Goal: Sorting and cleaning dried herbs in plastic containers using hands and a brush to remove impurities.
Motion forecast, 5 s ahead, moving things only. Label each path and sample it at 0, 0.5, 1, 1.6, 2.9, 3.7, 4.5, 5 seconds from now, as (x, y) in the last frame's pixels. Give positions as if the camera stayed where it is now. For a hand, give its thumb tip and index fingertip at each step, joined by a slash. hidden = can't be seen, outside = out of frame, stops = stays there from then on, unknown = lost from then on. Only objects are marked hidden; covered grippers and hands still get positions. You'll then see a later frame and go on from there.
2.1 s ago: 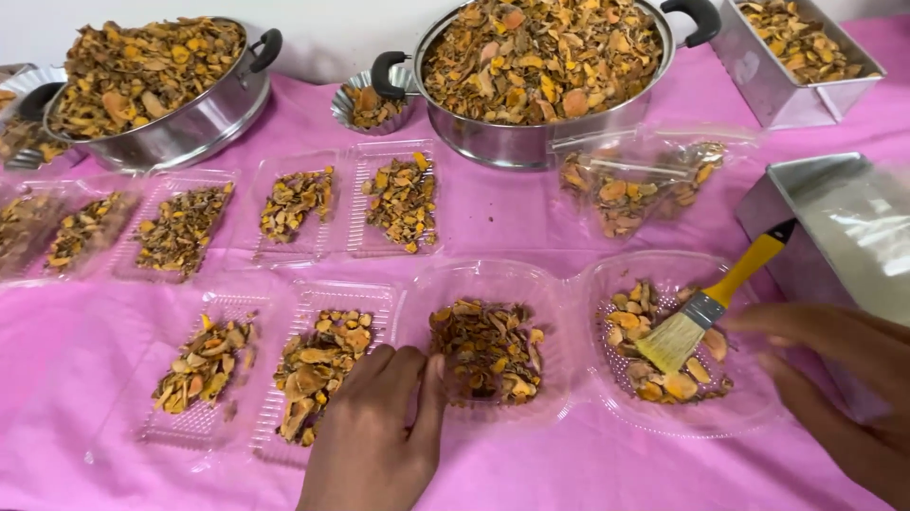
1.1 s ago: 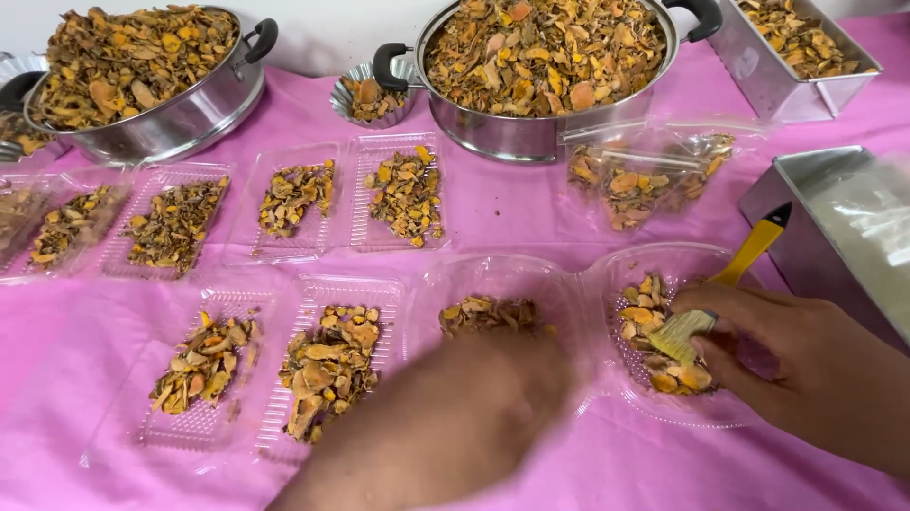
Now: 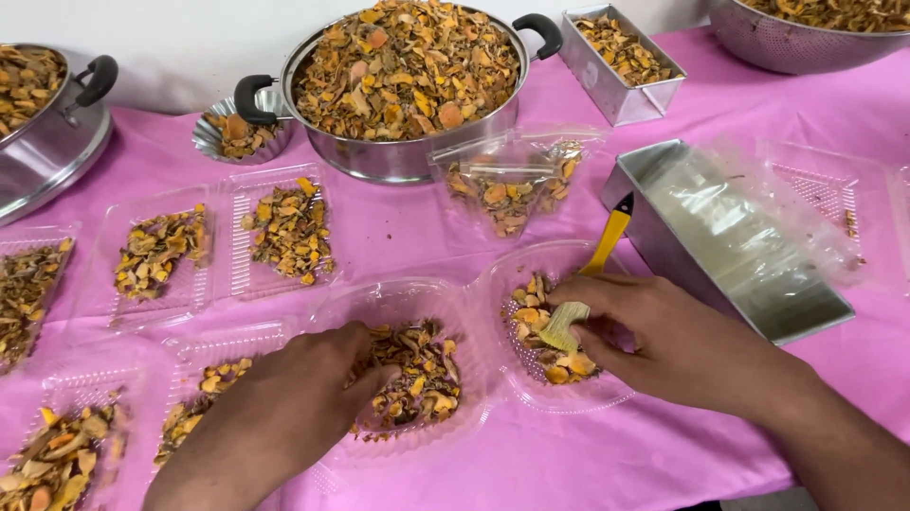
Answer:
yellow-handled brush: (590, 273) (593, 244) (432, 218) (433, 269) (526, 243) (549, 270) hidden hidden
left hand: (392, 372)/(364, 374) (388, 363)/(361, 379) (367, 318)/(356, 333) (391, 358)/(376, 357) (442, 400)/(423, 411) (377, 334)/(374, 356) (378, 342)/(377, 352) (403, 334)/(400, 346)
right hand: (578, 333)/(545, 309) (607, 297)/(578, 282) (472, 284)/(442, 294) (454, 309)/(436, 308) (474, 259)/(454, 274) (512, 318)/(506, 308) unknown

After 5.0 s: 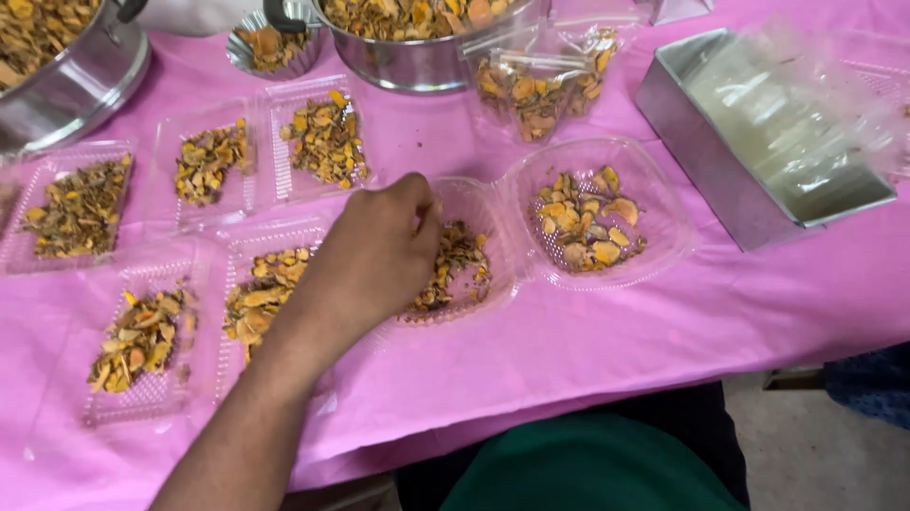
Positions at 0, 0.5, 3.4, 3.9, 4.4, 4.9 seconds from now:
yellow-handled brush: hidden outside hidden hidden (814, 295) (578, 158)
orange dried herb slice: hidden (442, 227) (849, 438) (676, 320) (542, 230) (440, 154)
left hand: (440, 224)/(436, 240) (437, 226)/(437, 253) (796, 463)/(783, 424) outside (543, 235)/(550, 258) (427, 149)/(442, 175)
right hand: (821, 208)/(823, 218) (893, 338)/(902, 319) unknown

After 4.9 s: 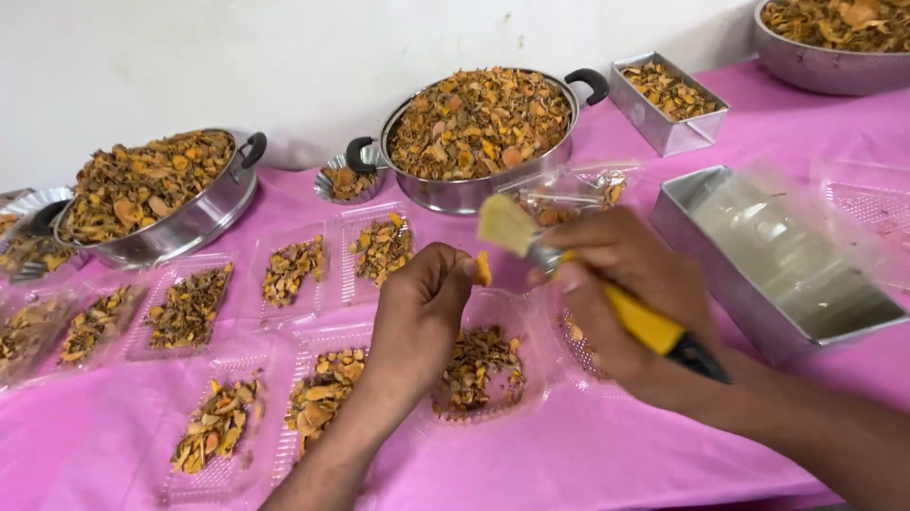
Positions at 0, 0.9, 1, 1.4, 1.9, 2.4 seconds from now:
yellow-handled brush: (590, 281) (523, 298) (521, 300) (556, 279) (610, 280) (576, 310)
orange dried herb slice: (483, 268) (486, 307) (490, 305) (509, 300) (479, 286) (476, 283)
left hand: (472, 264)/(485, 285) (481, 293)/(482, 317) (477, 291)/(486, 306) (499, 304)/(509, 312) (477, 287)/(475, 313) (475, 285)/(471, 315)
right hand: (568, 263)/(550, 240) (484, 326)/(484, 298) (486, 338)/(487, 304) (518, 293)/(513, 288) (584, 268)/(581, 227) (547, 302)/(527, 307)

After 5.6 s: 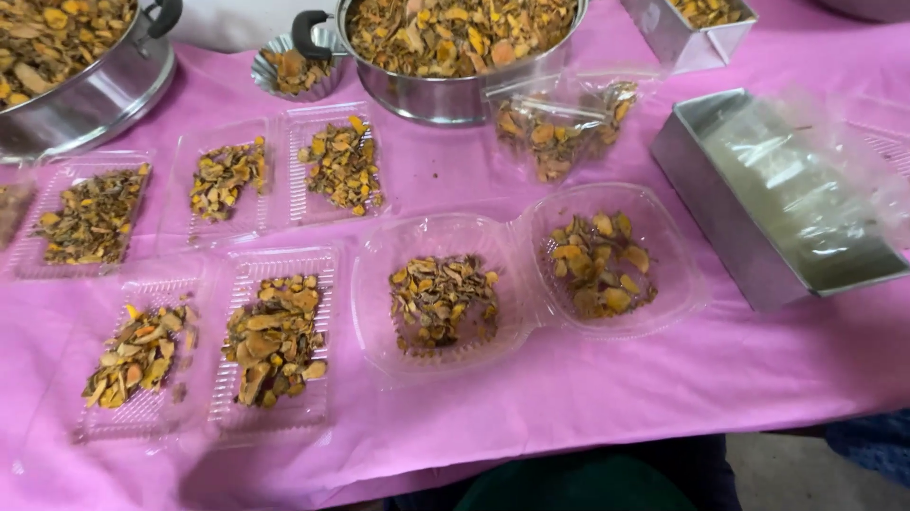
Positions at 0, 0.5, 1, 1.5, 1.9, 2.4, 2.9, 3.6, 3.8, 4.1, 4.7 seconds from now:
yellow-handled brush: hidden hidden (729, 112) (558, 210) (561, 206) (557, 215) (539, 222) (526, 205) (503, 210) (511, 209) (512, 205)

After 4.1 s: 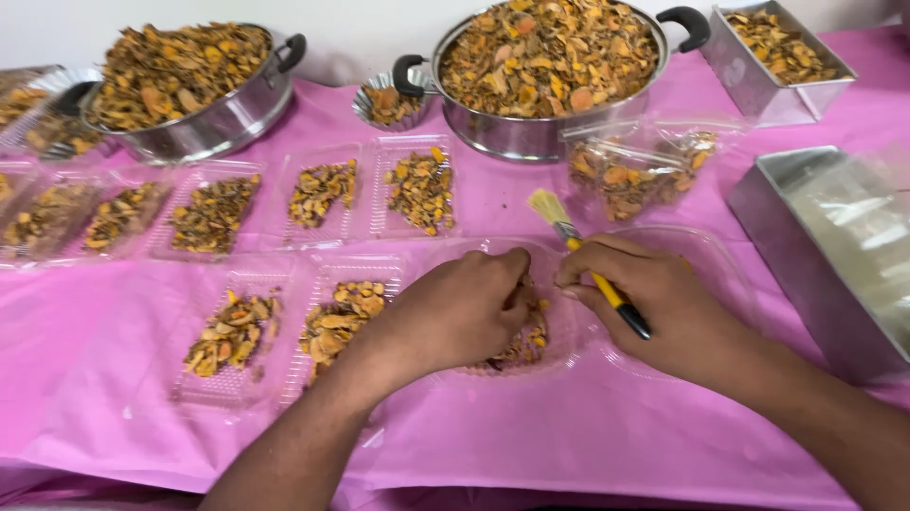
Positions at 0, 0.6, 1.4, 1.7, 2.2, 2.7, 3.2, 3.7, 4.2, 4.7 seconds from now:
yellow-handled brush: (589, 263) (590, 259) (603, 217) (645, 281) (640, 305) (664, 282) (627, 238) (625, 252) (616, 266) (666, 289)
tan dried herb slice: (563, 291) (558, 275) (532, 232) (525, 227) (510, 218) (511, 218) (559, 256) (564, 259) (560, 266) (539, 256)
left hand: (523, 298)/(505, 306) (469, 236)/(461, 243) (523, 243)/(530, 253) (520, 235)/(516, 255) (510, 237)/(520, 241) (502, 218)/(507, 219) (550, 270)/(542, 287) (541, 254)/(548, 270) (543, 282)/(554, 265) (534, 266)/(563, 251)
right hand: (576, 281)/(572, 295) (576, 287)/(567, 284) (579, 234)/(554, 215) (626, 294)/(600, 259) (640, 318)/(618, 276) (659, 286)/(639, 246) (590, 262)/(571, 232) (583, 282)/(578, 261) (597, 287)/(579, 278) (659, 284)/(674, 298)

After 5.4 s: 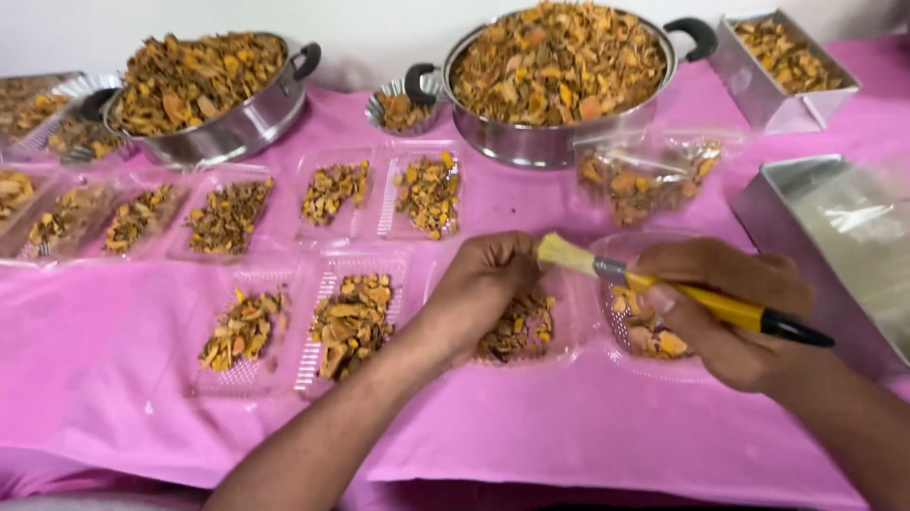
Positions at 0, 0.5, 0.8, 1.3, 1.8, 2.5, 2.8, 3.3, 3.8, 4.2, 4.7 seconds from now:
yellow-handled brush: (668, 291) (659, 284) (660, 287) (626, 258) (686, 240) (649, 260) (594, 259) (588, 263) (585, 257) (605, 240) (632, 239)
tan dried herb slice: (540, 255) (533, 244) (533, 247) (588, 279) hidden hidden hidden hidden hidden hidden hidden
small yellow dried herb piece: hidden hidden hidden hidden hidden (533, 280) (550, 274) (548, 277) (541, 271) (566, 252) hidden
left hand: (542, 263)/(556, 275) (538, 255)/(535, 273) (538, 260)/(539, 279) (578, 286)/(573, 306) (504, 333)/(491, 331) (533, 293)/(524, 283) (549, 288)/(544, 279) (530, 295)/(541, 282) (537, 303)/(557, 242) (535, 250)/(541, 249) (526, 276)/(538, 289)
right hand: (656, 290)/(640, 268) (650, 284)/(632, 269) (648, 286)/(627, 271) (604, 276)/(586, 268) (676, 280)/(654, 260) (637, 299)/(600, 289) (563, 275)/(549, 267) (558, 289)/(548, 265) (548, 276)/(538, 262) (565, 263)/(555, 243) (598, 274)/(590, 274)

